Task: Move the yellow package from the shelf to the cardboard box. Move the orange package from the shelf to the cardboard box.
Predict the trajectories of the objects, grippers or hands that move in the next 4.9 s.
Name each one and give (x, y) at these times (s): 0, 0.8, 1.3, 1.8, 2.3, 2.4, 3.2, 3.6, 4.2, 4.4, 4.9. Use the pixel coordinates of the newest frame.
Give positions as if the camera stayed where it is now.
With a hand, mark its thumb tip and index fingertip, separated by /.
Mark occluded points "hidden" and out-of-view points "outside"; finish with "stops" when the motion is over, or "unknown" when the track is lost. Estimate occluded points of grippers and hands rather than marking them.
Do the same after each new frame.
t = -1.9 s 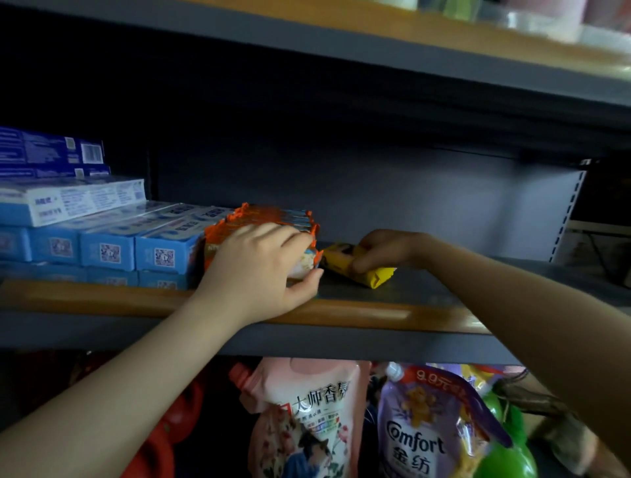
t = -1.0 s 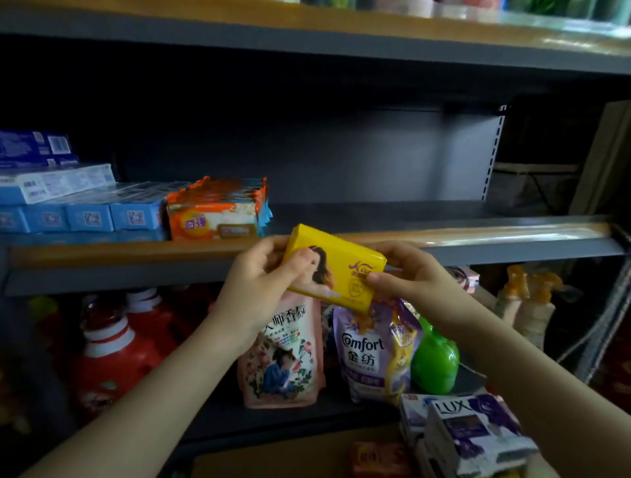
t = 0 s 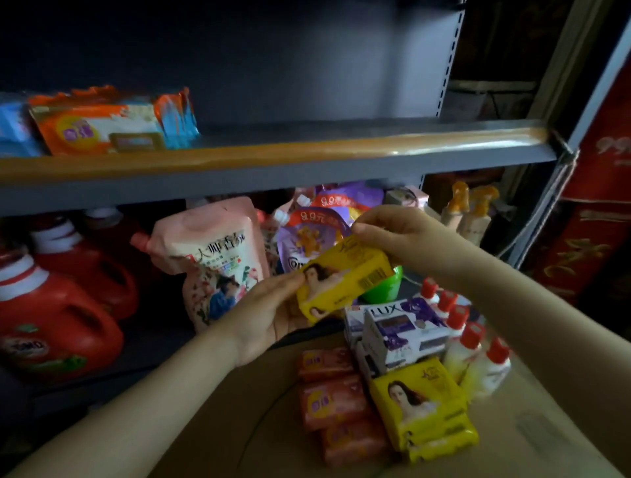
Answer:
yellow soap package: (343, 278) (418, 394) (441, 394) hidden hidden hidden hidden hidden (290, 424) stops
orange and blue soap package: (101, 128) (101, 128) (101, 128) (101, 128) (101, 128) (101, 128) (164, 108) (139, 189) (165, 270) (191, 279) (195, 303)
left hand: (303, 279)/(324, 276) (375, 375)/(375, 388) (364, 354)/(369, 347) (145, 207)/(72, 113) (98, 210)/(41, 135) (89, 214)/(47, 134) (86, 217)/(54, 142) (89, 211)/(65, 146) (136, 274)/(186, 290) (140, 281)/(179, 319) (167, 323)/(189, 337)
right hand: (348, 231)/(345, 237) (431, 420)/(385, 353) (413, 364)/(399, 337) (268, 178)/(260, 170) (112, 124)/(74, 80) (106, 126)/(75, 85) (164, 120)/(167, 80) (150, 218)/(162, 175) (141, 241)/(119, 245) (226, 244)/(213, 262) (211, 308)/(199, 262)

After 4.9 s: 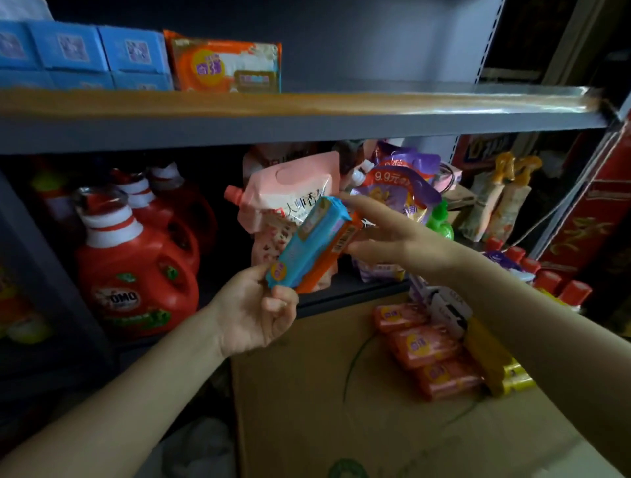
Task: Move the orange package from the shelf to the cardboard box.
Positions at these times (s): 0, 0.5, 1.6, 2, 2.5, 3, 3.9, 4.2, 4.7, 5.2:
orange and blue soap package: (314, 244) (330, 278) (349, 338) stops
orange and blue soap package: (227, 67) (227, 67) (227, 67) (227, 67) (245, 78) (260, 4) (289, 239) (307, 267) (325, 288) (343, 317)
left hand: (289, 263)/(316, 274) (295, 268)/(330, 293) (319, 291)/(312, 244) (197, 125)/(157, 18) (202, 110)/(161, 17) (210, 85)/outside (255, 251)/(255, 217) (283, 287)/(301, 283) (263, 249)/(293, 282) (333, 342)/(314, 299)
right hand: (344, 243)/(330, 200) (353, 250)/(350, 261) (348, 210)/(339, 209) (270, 66)/(244, 40) (257, 67)/(244, 34) (277, 27)/outside (314, 246)/(306, 203) (323, 226)/(302, 205) (346, 307)/(334, 301) (361, 336)/(354, 285)

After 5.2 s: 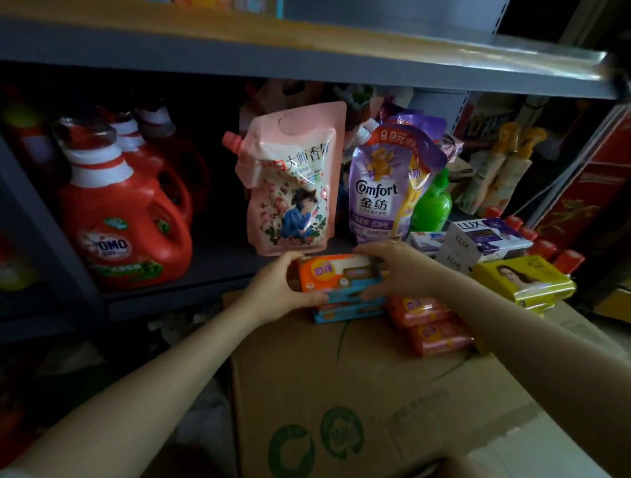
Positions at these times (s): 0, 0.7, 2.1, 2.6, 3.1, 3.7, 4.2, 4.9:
orange and blue soap package: hidden hidden (232, 0) outside (315, 75) (325, 173) (337, 229) (343, 260)
left hand: (330, 299)/(312, 258) (324, 307)/(309, 259) (223, 24)/outside outside (287, 80)/(279, 9) (296, 182)/(319, 197) (306, 213)/(310, 229) (310, 272)/(309, 244)
right hand: (357, 295)/(352, 247) (373, 238)/(368, 234) (239, 3)/outside outside (330, 108)/(341, 60) (372, 87)/(353, 72) (354, 232)/(348, 192) (362, 276)/(354, 230)

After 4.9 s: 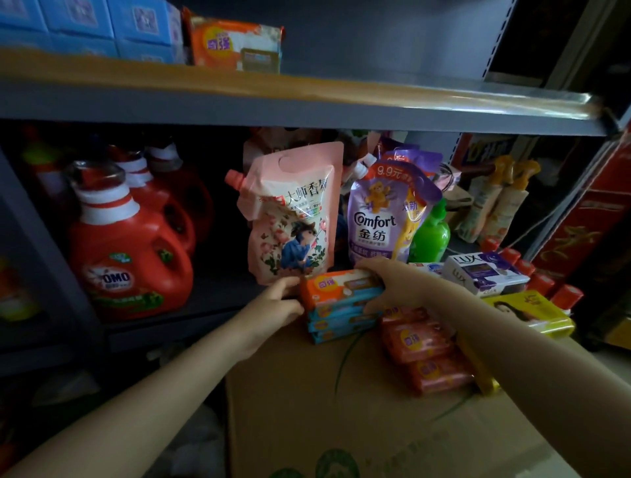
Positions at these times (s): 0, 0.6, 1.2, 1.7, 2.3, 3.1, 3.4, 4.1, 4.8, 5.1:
orange and blue soap package: (236, 47) (236, 47) (232, 54) outside (266, 81) (306, 267) (335, 375) (361, 358) stops
left hand: (308, 304)/(308, 276) (194, 43)/(167, 5) (194, 56)/(171, 18) outside (232, 101)/(227, 52) (275, 245)/(274, 253) (309, 345)/(301, 347) (310, 316)/(302, 300) (208, 53)/(178, 26) (210, 56)/(183, 38)
right hand: (361, 309)/(352, 261) (291, 25)/(277, 24) (243, 73)/(238, 34) (295, 65)/(298, 10) (313, 94)/(304, 39) (325, 265)/(310, 234) (358, 261)/(354, 258) (347, 244)/(340, 241) (255, 28)/(248, 6) (246, 63)/(242, 23)

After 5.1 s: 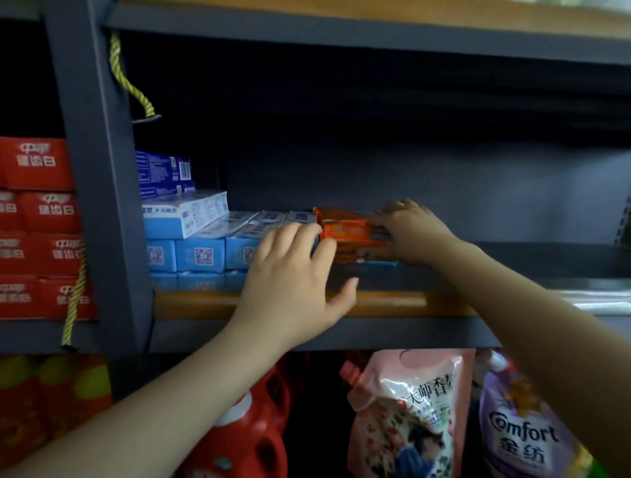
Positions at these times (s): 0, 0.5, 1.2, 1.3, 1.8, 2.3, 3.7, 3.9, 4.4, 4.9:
orange and blue soap package: (357, 239) (421, 237) outside outside outside outside outside stops
left hand: (348, 277)/(321, 253) (367, 280)/(338, 221) outside/(510, 448) outside/(519, 457) outside outside (444, 410)/(430, 401) (381, 276)/(365, 257) (343, 254)/(318, 244) (337, 249)/(318, 239)
right hand: (365, 250)/(361, 216) (447, 262)/(448, 223) outside outside outside/(615, 447) outside (501, 388)/(487, 393) (488, 300)/(472, 302) (367, 237)/(367, 204) (380, 232)/(373, 211)

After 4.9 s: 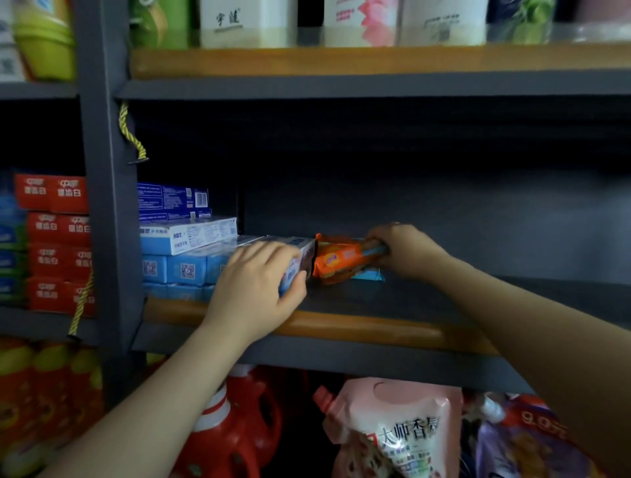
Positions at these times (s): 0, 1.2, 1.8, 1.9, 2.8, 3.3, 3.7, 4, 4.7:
orange and blue soap package: (349, 258) outside outside outside outside outside hidden hidden hidden
left hand: (301, 271)/(293, 262) outside outside outside outside (313, 336)/(306, 303) (319, 278)/(300, 276) (317, 278)/(300, 285) (367, 280)/(345, 233)
right hand: (368, 259)/(364, 239) outside outside outside outside (431, 375)/(417, 344) (359, 260)/(362, 239) (353, 261)/(350, 236) (381, 297)/(371, 251)

